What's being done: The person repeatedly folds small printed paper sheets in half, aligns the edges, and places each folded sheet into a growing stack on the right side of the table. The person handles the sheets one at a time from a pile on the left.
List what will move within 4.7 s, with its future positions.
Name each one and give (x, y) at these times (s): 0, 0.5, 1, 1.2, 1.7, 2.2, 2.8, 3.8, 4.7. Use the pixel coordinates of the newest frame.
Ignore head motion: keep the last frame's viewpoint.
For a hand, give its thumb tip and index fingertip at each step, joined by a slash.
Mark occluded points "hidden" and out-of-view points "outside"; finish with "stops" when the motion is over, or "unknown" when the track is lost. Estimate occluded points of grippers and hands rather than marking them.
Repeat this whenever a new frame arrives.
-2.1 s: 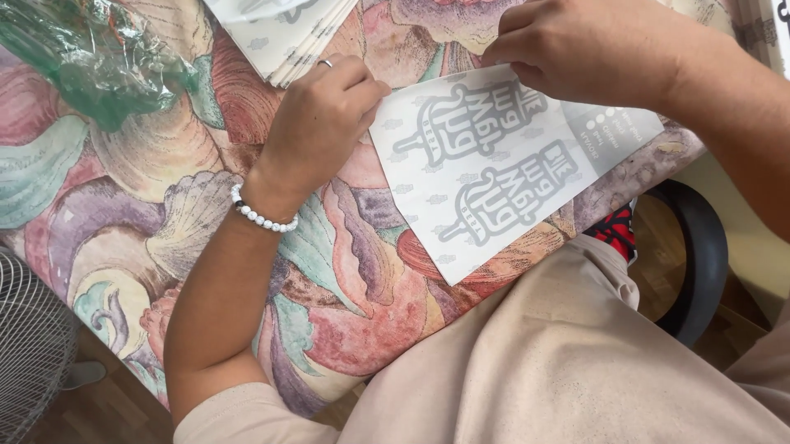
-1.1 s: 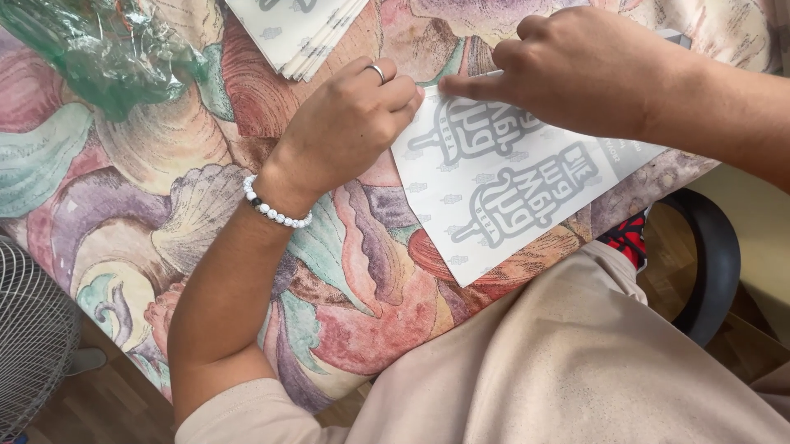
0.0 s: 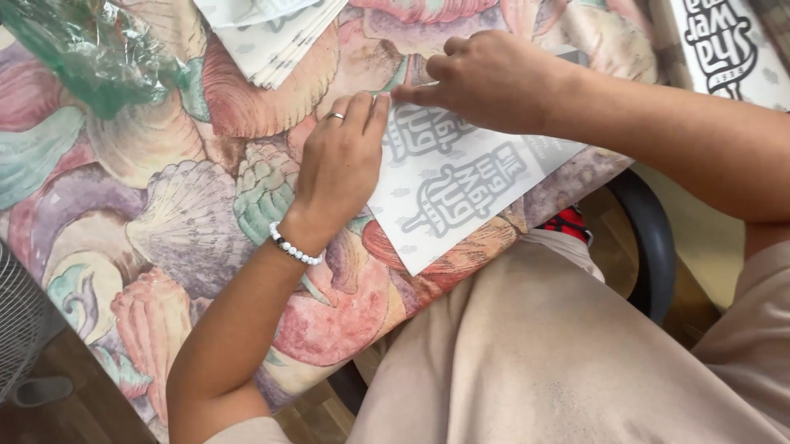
left hand: (369, 126)/(383, 95) (371, 129)/(387, 96) (370, 131)/(388, 91) (372, 132)/(387, 92) (372, 130)/(409, 87) (386, 118)/(426, 87) (389, 127)/(409, 88) (358, 134)/(390, 95) (387, 132)/(412, 86)
right hand: (454, 89)/(390, 88) (506, 68)/(475, 83) (553, 44)/(526, 48) (540, 45)/(522, 47) (548, 66)/(500, 72) (537, 68)/(463, 78) (564, 75)/(536, 69) (503, 86)/(501, 84) (458, 98)/(447, 101)

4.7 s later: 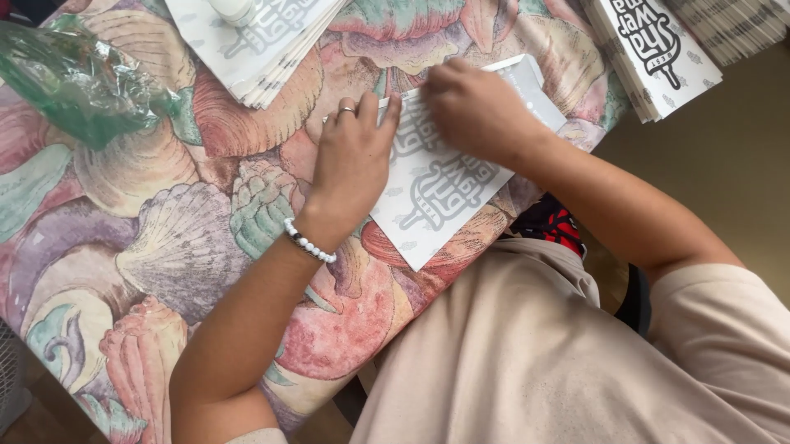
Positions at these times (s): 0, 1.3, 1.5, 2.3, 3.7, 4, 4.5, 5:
printed paper sheet: (444, 160) (447, 161) (447, 170) (447, 161) (443, 161) (449, 168) (467, 147) (461, 12)
left hand: (376, 140)/(395, 96) (372, 138)/(390, 97) (375, 135)/(387, 95) (356, 139)/(393, 100) (375, 127)/(391, 103) (425, 119)/(413, 95) (444, 97)/(430, 96) (404, 56)/(405, 40)
right hand: (438, 103)/(427, 107) (462, 94)/(460, 111) (413, 117)/(403, 114) (436, 107)/(432, 103) (459, 99)/(458, 100) (507, 82)/(503, 84) (546, 33)/(539, 12) (529, 38)/outside

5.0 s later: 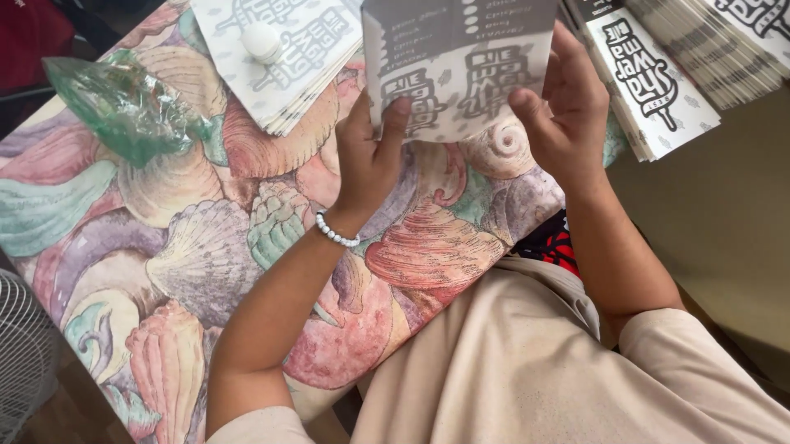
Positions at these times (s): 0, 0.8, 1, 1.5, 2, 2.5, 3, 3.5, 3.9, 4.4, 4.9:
printed paper sheet: (457, 68) (457, 138) (445, 142) (446, 125) (454, 137) (461, 142) (448, 146) (451, 142) (448, 141) (443, 147) (449, 149)
left hand: (404, 104)/(408, 87) (365, 139)/(354, 113) (349, 142)/(351, 128) (344, 144)/(349, 134) (384, 190)/(386, 183) (385, 200)/(390, 198) (362, 191)/(358, 175) (382, 202)/(383, 200) (380, 203)/(382, 198) (375, 199)/(376, 207) (376, 201)/(383, 200)
right hand: (516, 92)/(538, 22) (426, 88)/(435, 84) (417, 92)/(432, 90) (424, 186)/(422, 180) (422, 224)/(422, 193) (410, 198)/(407, 197) (415, 197)/(399, 195) (418, 190)/(408, 174) (417, 189)/(418, 184) (424, 185)/(422, 188) (428, 189)/(426, 187)

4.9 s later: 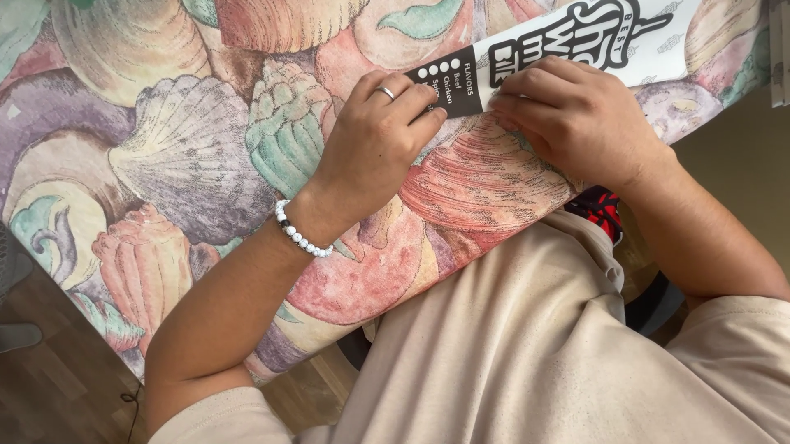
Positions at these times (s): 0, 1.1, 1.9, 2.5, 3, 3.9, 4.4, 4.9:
left hand: (429, 113)/(438, 112) (413, 115)/(430, 123) (430, 111)/(438, 108) (424, 117)/(445, 99) (424, 113)/(449, 102) (428, 120)/(489, 93) (431, 113)/(491, 92) (435, 127)/(517, 87)
right hand: (499, 106)/(496, 102) (603, 84)/(583, 82) (612, 81)/(582, 85) (499, 64)/(478, 49) (606, 18)/(618, 33) (660, 66)/(638, 78) (589, 7)/outside (626, 98)/(606, 74)

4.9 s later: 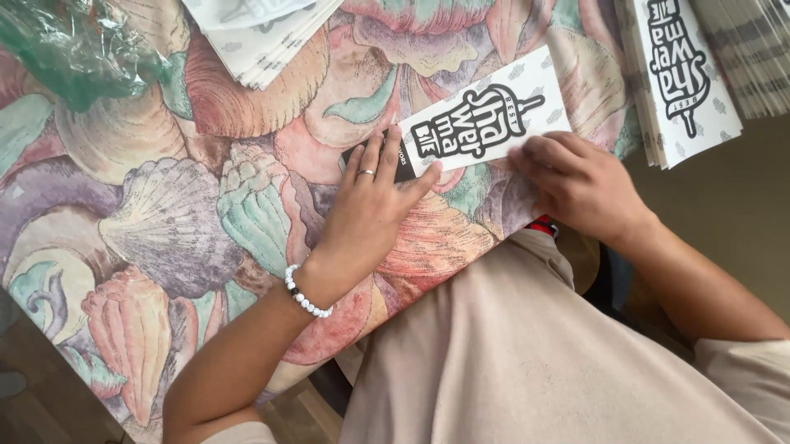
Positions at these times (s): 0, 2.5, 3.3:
printed paper sheet: (469, 126) (473, 125) (472, 81)
left hand: (378, 194)/(441, 162) (409, 141)/(410, 114) (392, 56)/(395, 49)
right hand: (530, 167)/(510, 150) outside (700, 72)/outside

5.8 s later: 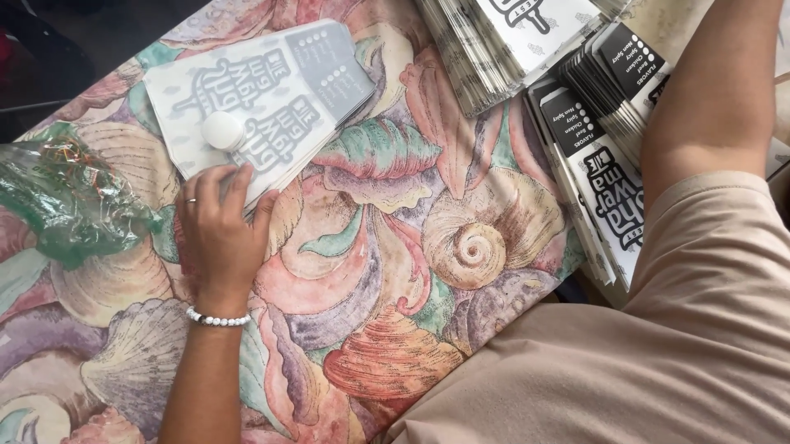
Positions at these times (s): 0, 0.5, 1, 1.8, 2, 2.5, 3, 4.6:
printed paper sheet: (257, 105) (257, 105) (249, 122) (236, 124) (234, 121) (235, 118) (238, 123) (182, 155)
left hand: (276, 189)/(250, 171) (266, 190)/(249, 180) (248, 188)/(242, 182) (222, 184)/(181, 180) (215, 182)/(174, 176) (221, 182)/(207, 185) (232, 208)/(238, 195) (180, 154)/(189, 166)

